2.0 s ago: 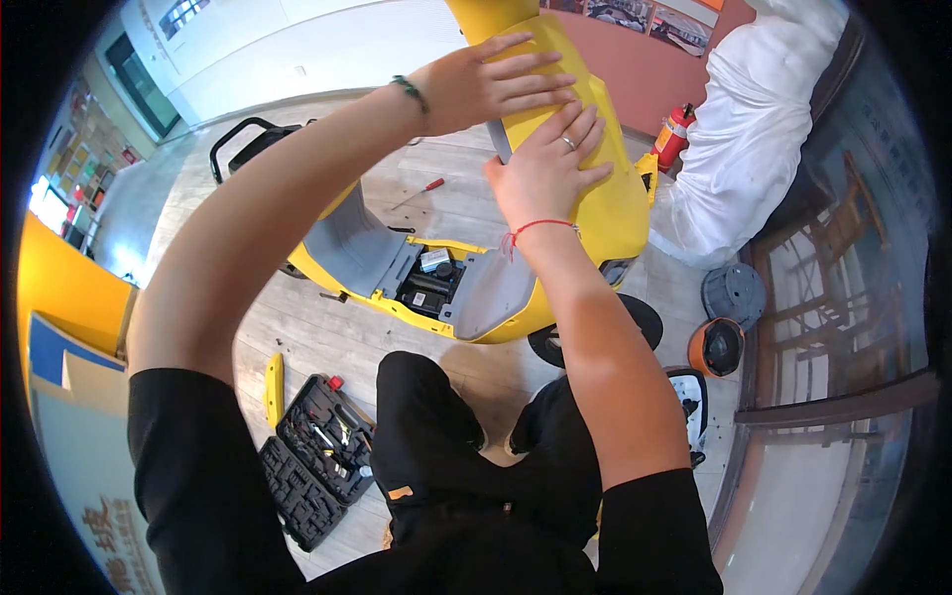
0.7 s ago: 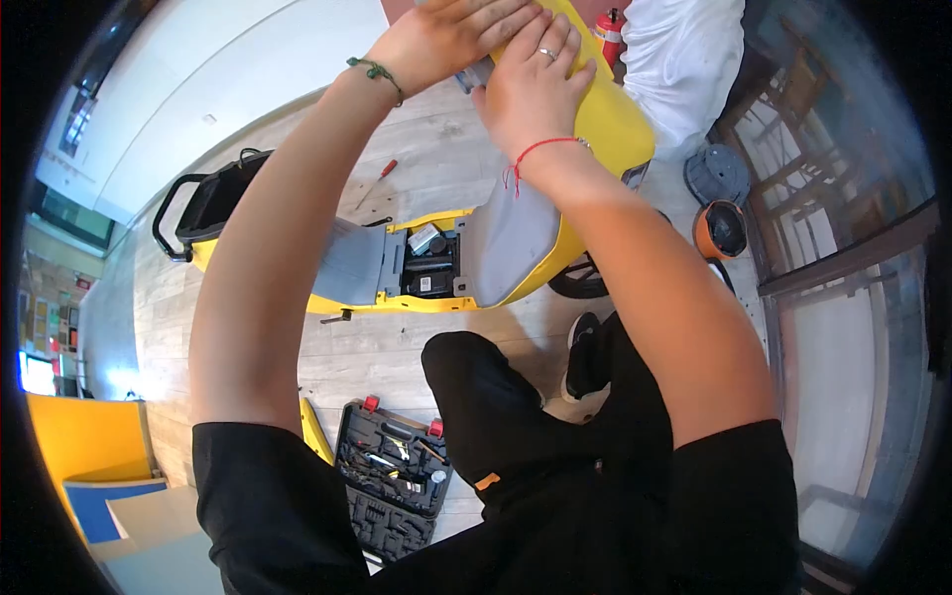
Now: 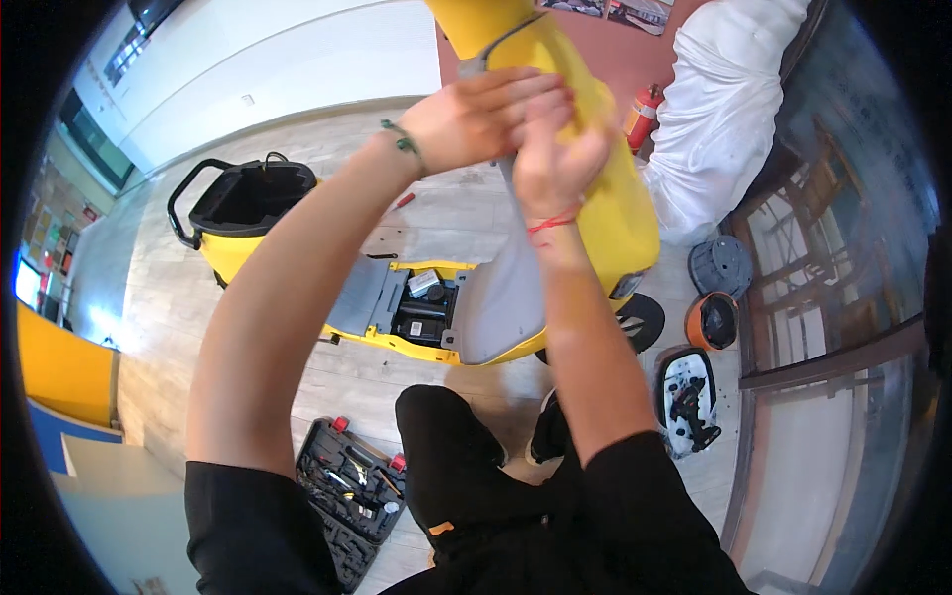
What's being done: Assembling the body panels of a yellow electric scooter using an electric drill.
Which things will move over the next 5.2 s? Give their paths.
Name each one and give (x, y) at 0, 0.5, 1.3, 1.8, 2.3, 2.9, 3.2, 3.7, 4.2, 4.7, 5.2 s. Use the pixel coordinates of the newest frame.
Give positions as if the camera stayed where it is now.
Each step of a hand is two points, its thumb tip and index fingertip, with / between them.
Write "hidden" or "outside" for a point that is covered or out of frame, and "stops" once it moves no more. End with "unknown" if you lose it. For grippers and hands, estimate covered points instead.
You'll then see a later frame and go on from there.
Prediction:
yellow scooter front panel: (607, 186) (609, 182) (590, 158) (587, 167) (600, 165) (611, 164) (567, 177) (583, 177) (580, 179) (586, 166) (625, 224)
left hand: (512, 130)/(571, 111) (510, 132)/(563, 110) (538, 28)/(499, 51) (524, 47)/(472, 42) (527, 43)/(480, 39) (550, 44)/(505, 39) (544, 43)/(500, 36) (543, 44)/(501, 43) (550, 31)/(525, 16) (520, 279)/(496, 260) (576, 331)/(526, 283)
right hand: (557, 106)/(632, 76) (522, 154)/(582, 106) (487, 181)/(570, 112) (484, 172)/(554, 112) (522, 198)/(572, 134) (535, 122)/(570, 88) (619, 110)/(636, 74) (638, 134)/(687, 111) (529, 209)/(608, 138) (538, 201)/(625, 129) (593, 297)/(650, 222)

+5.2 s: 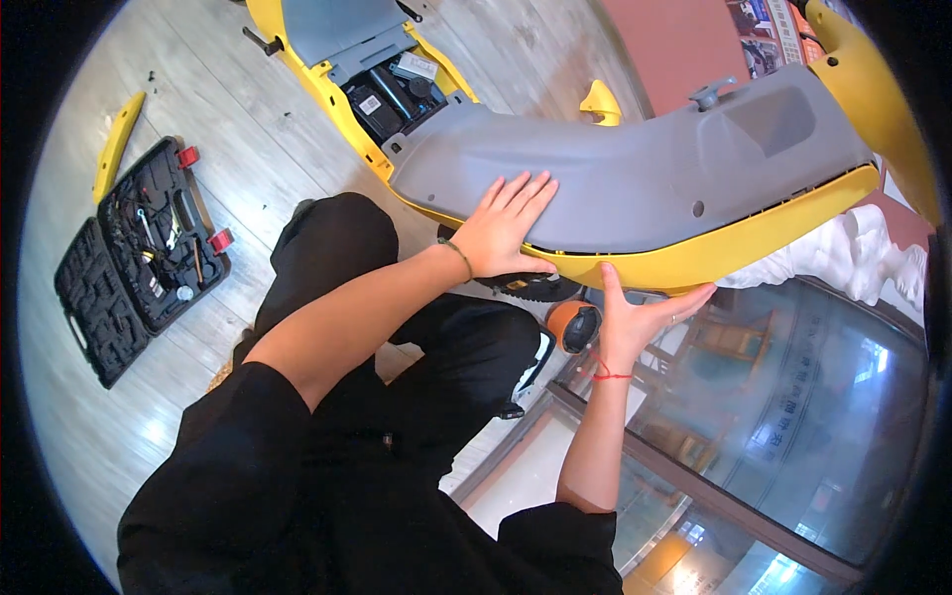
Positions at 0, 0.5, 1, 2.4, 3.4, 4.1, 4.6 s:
yellow scooter front panel: (699, 259) (714, 262) (718, 244) (792, 311) (779, 374) (763, 321) (778, 329)
left hand: (550, 269)/(553, 183) (552, 265)/(557, 184) (545, 266)/(547, 186) (765, 246)/(769, 187) (787, 259)/(767, 201) (784, 248)/(766, 185) (783, 251)/(763, 196)
right hand: (607, 266)/(714, 282) (607, 261)/(720, 284) (646, 225)/(748, 263) (767, 213)/(835, 217) (801, 238)/(780, 232) (821, 236)/(792, 206) (805, 223)/(790, 208)

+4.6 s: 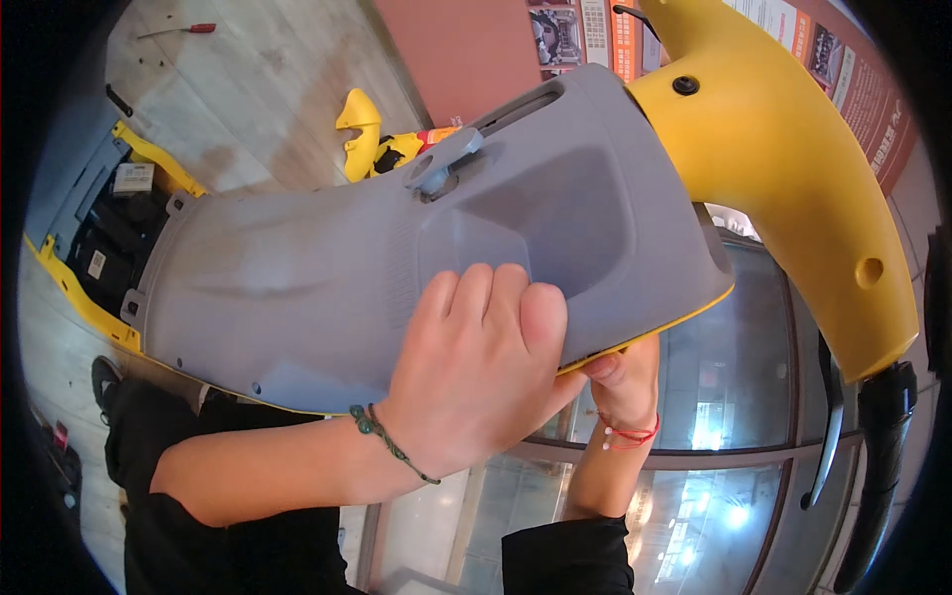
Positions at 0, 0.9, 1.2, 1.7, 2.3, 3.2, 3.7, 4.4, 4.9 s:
yellow scooter front panel: (588, 361) (543, 295) (468, 308) (435, 322) (470, 349) (477, 379) (477, 379) (477, 379) (470, 215)
left hand: (566, 368)/(528, 326) (537, 355)/(509, 290) (329, 260)/(319, 232) (160, 297)/(149, 275) (181, 362)/(183, 300) (107, 411)/(101, 382) (195, 480)/(190, 439) unknown
right hand: (595, 366)/(580, 277) (721, 241)/(702, 183) (642, 186)/(697, 186) (503, 295)/(641, 251) (293, 384)/(268, 326) (388, 480)/(386, 465) (362, 518)/(356, 506) (301, 468)/(290, 442) (464, 324)/(466, 297)

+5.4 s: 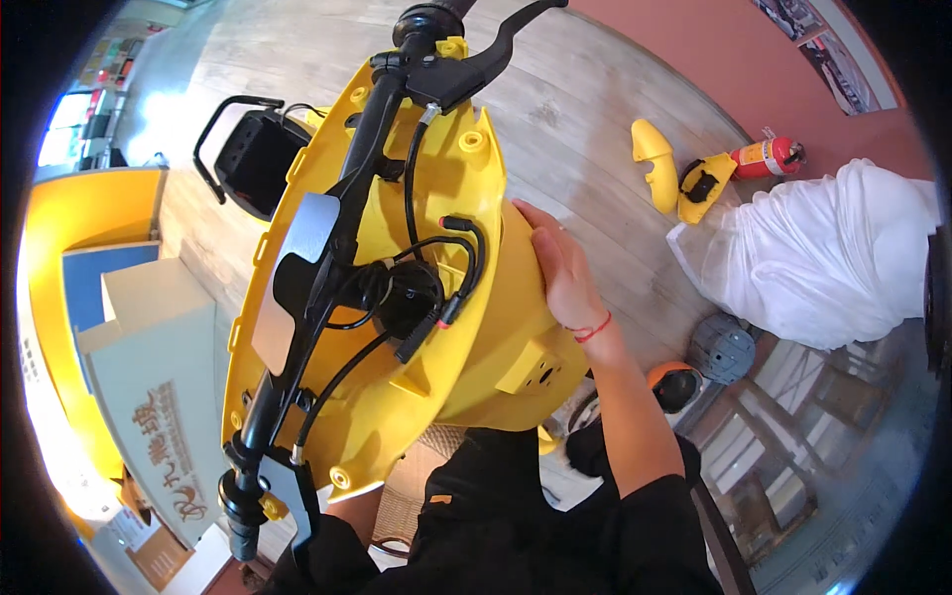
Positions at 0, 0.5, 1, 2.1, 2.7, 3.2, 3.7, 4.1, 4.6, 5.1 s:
yellow scooter front panel: (513, 342) (526, 343) (543, 280) (554, 289) (548, 294) (546, 320) (532, 348) (542, 329) (543, 303) (540, 303)
left hand: (407, 426)/(398, 394) (421, 478)/(404, 459) (540, 336)/(485, 260) (523, 296)/(468, 250) (503, 310)/(451, 258) (491, 314)/(434, 267) (480, 313)/(422, 274) (488, 302)/(438, 267) (486, 304)/(444, 266) (494, 299)/(454, 265)
right hand: (535, 232)/(522, 208) (529, 247)/(511, 225) (522, 286)/(489, 257) (519, 298)/(499, 276) (528, 263)/(518, 274) (510, 279)/(500, 295) (498, 314)/(518, 324) (526, 301)/(531, 308) (513, 281)/(508, 289) (505, 278)/(494, 283)

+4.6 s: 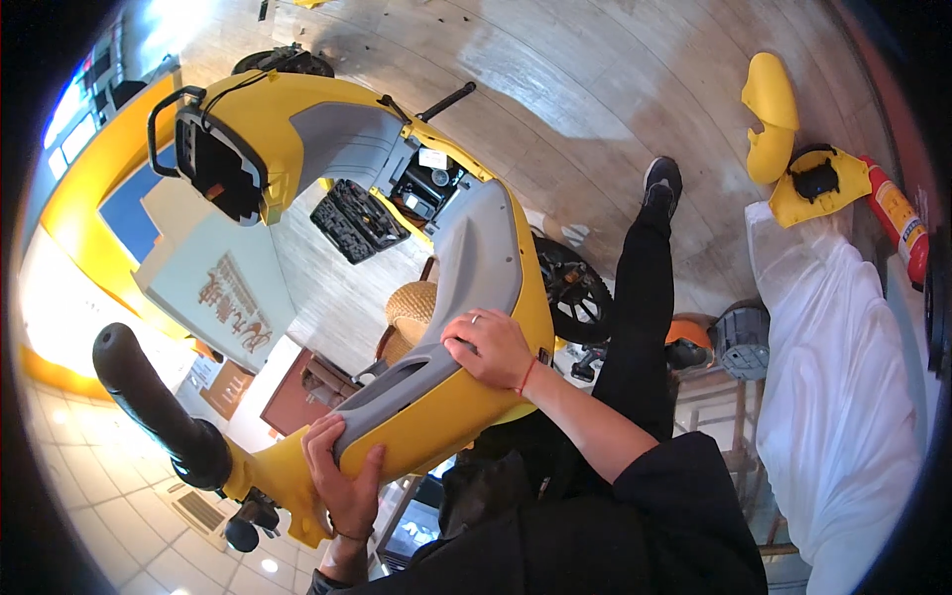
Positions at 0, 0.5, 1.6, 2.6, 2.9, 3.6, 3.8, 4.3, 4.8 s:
yellow scooter front panel: (454, 409) (429, 439) (438, 437) (433, 442) (433, 453) (415, 450) stops
left hand: (375, 451)/(341, 428) (382, 448)/(347, 429) (389, 445)/(356, 430) (395, 469)/(388, 459) (396, 428)/(392, 414) (367, 423)/(354, 409) (360, 428)/(350, 411) (359, 427)/(347, 413) (366, 436)/(358, 415)
right hand: (452, 345)/(453, 342) (409, 404)/(405, 393) (401, 430)/(425, 389) (358, 412)/(375, 399) (387, 449)/(371, 428) (368, 444)/(346, 423) (366, 440)/(346, 416) (359, 447)/(336, 425) (375, 428)/(344, 422)

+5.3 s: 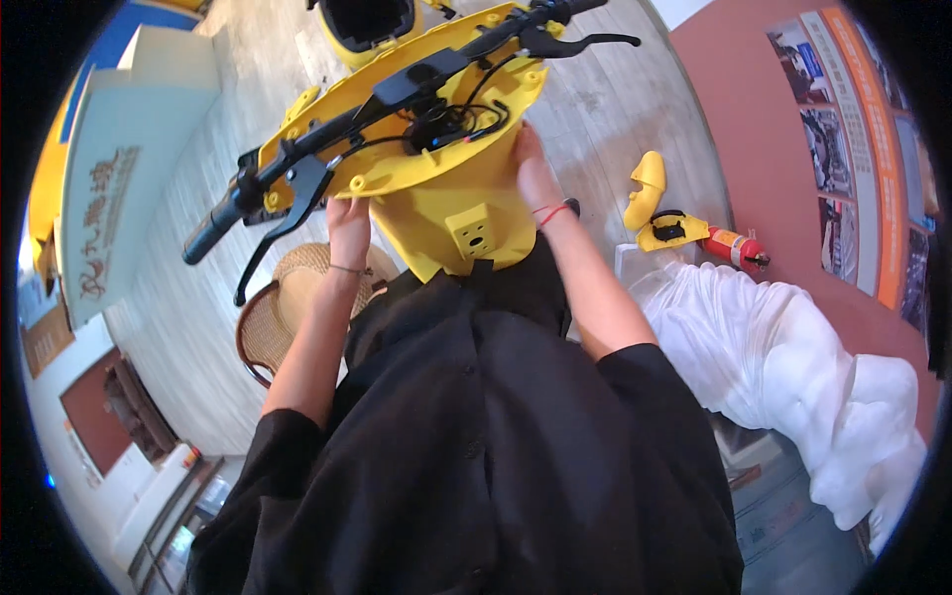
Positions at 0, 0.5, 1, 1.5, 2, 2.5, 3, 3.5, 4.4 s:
yellow scooter front panel: (458, 220) (440, 218) (438, 238) (412, 258) (430, 248) (458, 250) (470, 218) (461, 194) (443, 211)
left hand: (365, 186)/(366, 173) (290, 201)/(314, 178) (316, 191)/(329, 180) (301, 215)/(312, 206) (314, 215)/(321, 201) (335, 184)/(350, 169) (356, 155)/(377, 149) (346, 128)/(373, 127) (321, 163)/(350, 154)
right hand: (515, 131)/(517, 121) (475, 133)/(471, 125) (486, 205)/(487, 196) (463, 202)/(477, 223) (502, 223)/(504, 215) (492, 227)/(509, 199) (466, 358)/(481, 343) (414, 367)/(423, 359) (408, 357)/(415, 355)

